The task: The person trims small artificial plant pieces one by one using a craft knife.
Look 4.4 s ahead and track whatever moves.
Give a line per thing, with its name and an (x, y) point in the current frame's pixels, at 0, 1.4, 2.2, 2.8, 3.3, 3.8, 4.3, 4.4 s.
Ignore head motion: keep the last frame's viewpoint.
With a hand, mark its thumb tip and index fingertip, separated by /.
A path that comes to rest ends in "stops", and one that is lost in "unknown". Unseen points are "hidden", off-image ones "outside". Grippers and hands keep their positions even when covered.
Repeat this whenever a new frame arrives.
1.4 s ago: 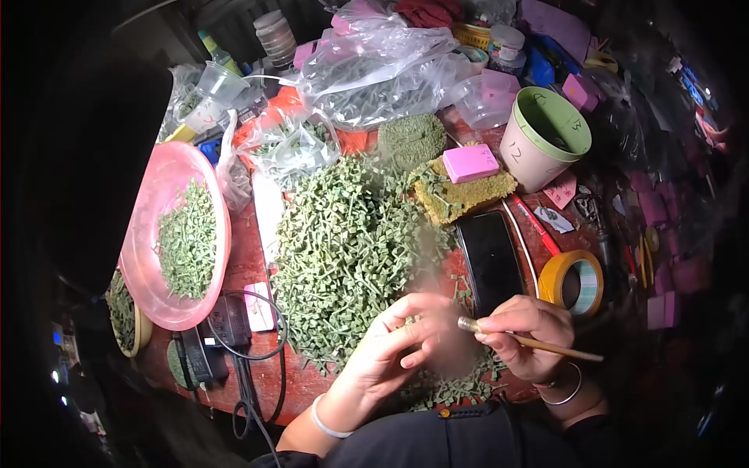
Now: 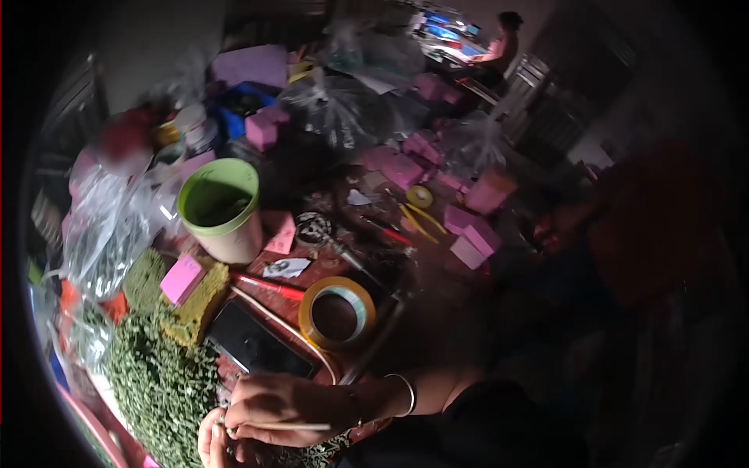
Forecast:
wooden-handled craft knife: (276, 426) (273, 444) (261, 412) (273, 415) (282, 416) (253, 431) (263, 447) (259, 435)
handful of small green artificial plant pieces: (224, 428) (221, 432) hidden hidden hidden (222, 436) (243, 431) (248, 420)
left hand: (216, 432)/(220, 421) (221, 430)/(224, 419) (235, 439)/(241, 426) (239, 413)/(243, 402) (221, 438)/(229, 424) (209, 434)/(215, 422) (248, 441)/(242, 433) (250, 439)/(241, 432)
right hand: (248, 434)/(237, 423) (255, 446)/(232, 438) (250, 421)/(252, 411) (249, 449)/(249, 429) (239, 430)/(232, 419) (228, 432)/(215, 427) (245, 454)/(225, 448) (243, 449)/(226, 440)

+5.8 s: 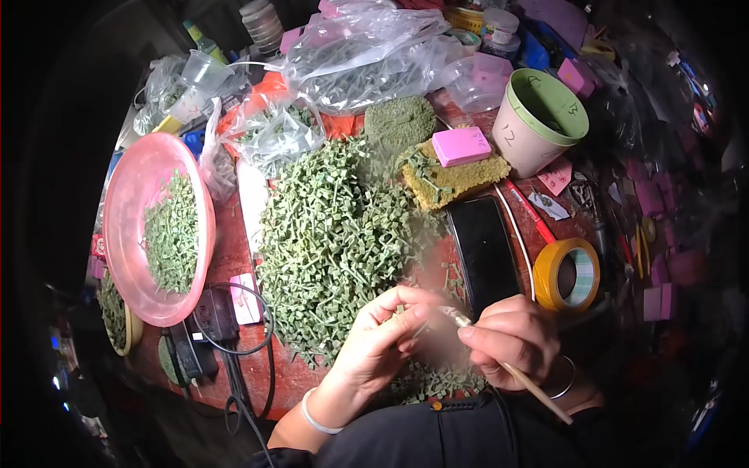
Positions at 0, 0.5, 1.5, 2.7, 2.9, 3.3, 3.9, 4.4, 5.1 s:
wooden-handled craft knife: (503, 364) (500, 364) (499, 307) (538, 296) (478, 318) (463, 322) (493, 315) (519, 311) (528, 328)
handful of small green artificial plant pieces: (407, 318) (404, 318) (405, 314) (409, 304) (393, 321) (381, 320) (396, 313) (408, 319) (413, 310)
left hand: (420, 309)/(430, 299) (421, 308)/(429, 298) (433, 315)/(436, 297) (419, 317)/(426, 282) (393, 302)/(407, 286) (377, 290)/(389, 291) (422, 308)/(425, 299) (426, 320)/(434, 310) (419, 311)/(432, 291)
right hand: (464, 351)/(469, 332) (457, 355)/(464, 332) (472, 320)/(477, 300) (487, 298)/(486, 277) (461, 304)/(462, 294) (457, 313)/(454, 303) (461, 317)/(472, 304) (523, 303)/(481, 291) (472, 325)/(473, 305)

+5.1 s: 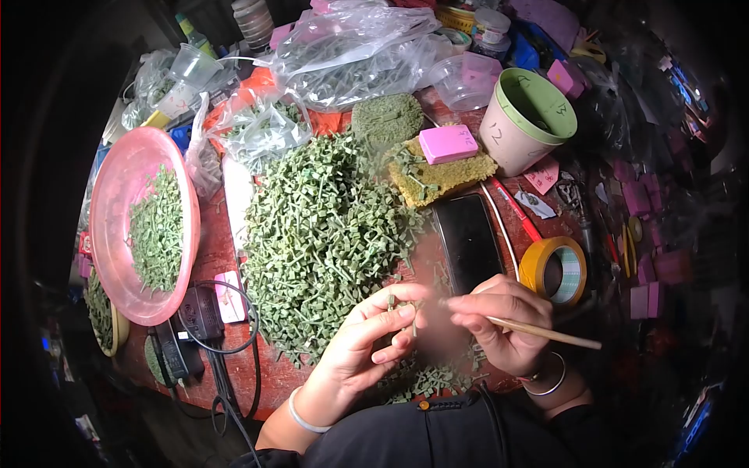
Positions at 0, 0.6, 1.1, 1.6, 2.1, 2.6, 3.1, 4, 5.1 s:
wooden-handled craft knife: (516, 325) (494, 355) (482, 360) (529, 319) (526, 328) (526, 306) (511, 326) (461, 310) (517, 315)
handful of small green artificial plant pieces: (399, 308) (399, 307) (397, 307) (401, 310) (396, 312) (393, 320) (390, 324) (374, 308) (386, 311)
left hand: (406, 309)/(418, 289) (409, 307)/(419, 295) (410, 306)/(420, 294) (414, 314)/(426, 301) (420, 314)/(427, 301) (428, 327)/(427, 311) (422, 316)/(423, 306) (397, 297)/(394, 296) (409, 312)/(418, 286)
right hand: (459, 322)/(461, 302) (447, 333)/(450, 313) (441, 338)/(442, 313) (481, 321)/(479, 306) (467, 329)/(471, 310) (482, 311)/(468, 310) (462, 326)/(457, 315) (446, 306)/(445, 295) (466, 308)/(471, 290)

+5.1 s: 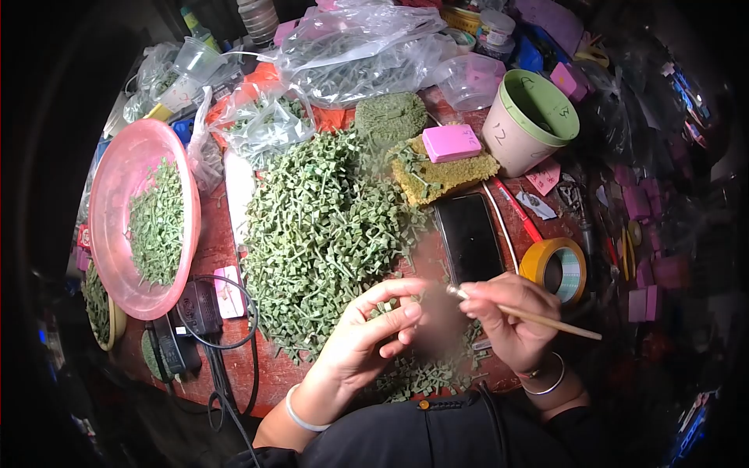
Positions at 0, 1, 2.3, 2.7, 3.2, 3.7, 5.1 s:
wooden-handled craft knife: (520, 314) (530, 310) (496, 313) (525, 323) (526, 312) (528, 333) (519, 357)
handful of small green artificial plant pieces: (387, 308) (390, 321) (397, 316) (391, 308) (393, 316) (400, 322) (398, 316)
left hand: (411, 309)/(420, 284) (431, 322)/(432, 307) (428, 323)/(432, 298) (422, 314)/(420, 291) (432, 323)/(427, 302) (436, 329)/(444, 302) (425, 316)/(429, 306)
right hand: (469, 306)/(474, 288) (482, 319)/(478, 306) (459, 303)/(460, 285) (473, 325)/(466, 308) (484, 310)/(474, 299) (484, 323)/(474, 316) (472, 333)/(470, 325)

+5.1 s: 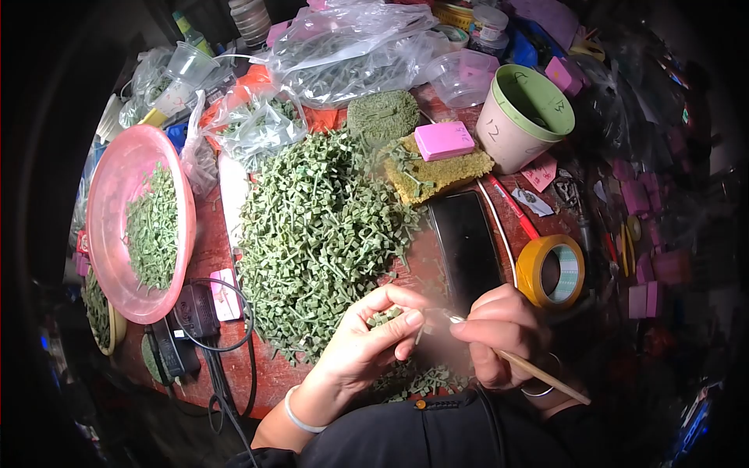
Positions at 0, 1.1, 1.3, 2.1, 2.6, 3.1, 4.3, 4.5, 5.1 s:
wooden-handled craft knife: (513, 358) (493, 380) (496, 380) (502, 323) (416, 367) (449, 314) (524, 325) (527, 318) (524, 298)
handful of small green artificial plant pieces: (390, 317) (386, 316) (387, 318) (369, 320) (347, 323) (357, 319) (381, 310) (383, 316) (385, 318)
left hand: (417, 316)/(422, 306) (411, 316)/(414, 310) (405, 318)/(411, 315) (371, 294)/(385, 287) (335, 288)/(348, 280) (370, 288)/(375, 283) (407, 312)/(419, 284) (418, 317)/(424, 290) (426, 326)/(425, 295)
right hand: (465, 333)/(461, 326) (452, 352)/(446, 338) (449, 363)/(446, 344) (463, 308)/(459, 295) (404, 359)/(386, 346) (435, 314)/(430, 303) (459, 326)/(474, 304) (459, 327)/(476, 305) (479, 306)/(486, 291)

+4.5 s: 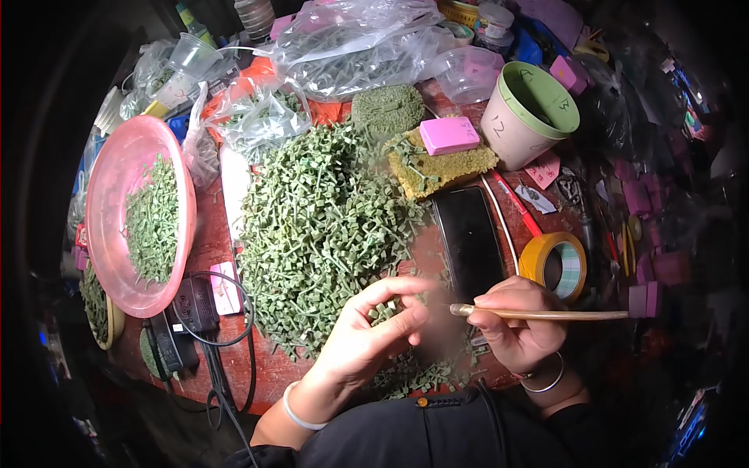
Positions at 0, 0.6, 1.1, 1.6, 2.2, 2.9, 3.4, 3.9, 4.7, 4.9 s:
wooden-handled craft knife: (532, 314) (530, 293) (519, 321) (527, 311) (525, 321) (514, 345) (514, 362) (503, 357) (502, 366) (501, 369)
left hand: (422, 312)/(428, 285) (431, 321)/(429, 290) (427, 314)/(428, 290) (425, 308)/(428, 290) (425, 313)/(425, 298) stops
right hand: (464, 322)/(482, 300) (485, 301)/(491, 286) (460, 322)/(475, 301) (479, 315)/(484, 296) (469, 327)/(473, 308) (452, 341)/(458, 317) (456, 360)/(469, 329) (449, 346)/(458, 321) (449, 362)/(460, 331) (447, 362)/(457, 331)

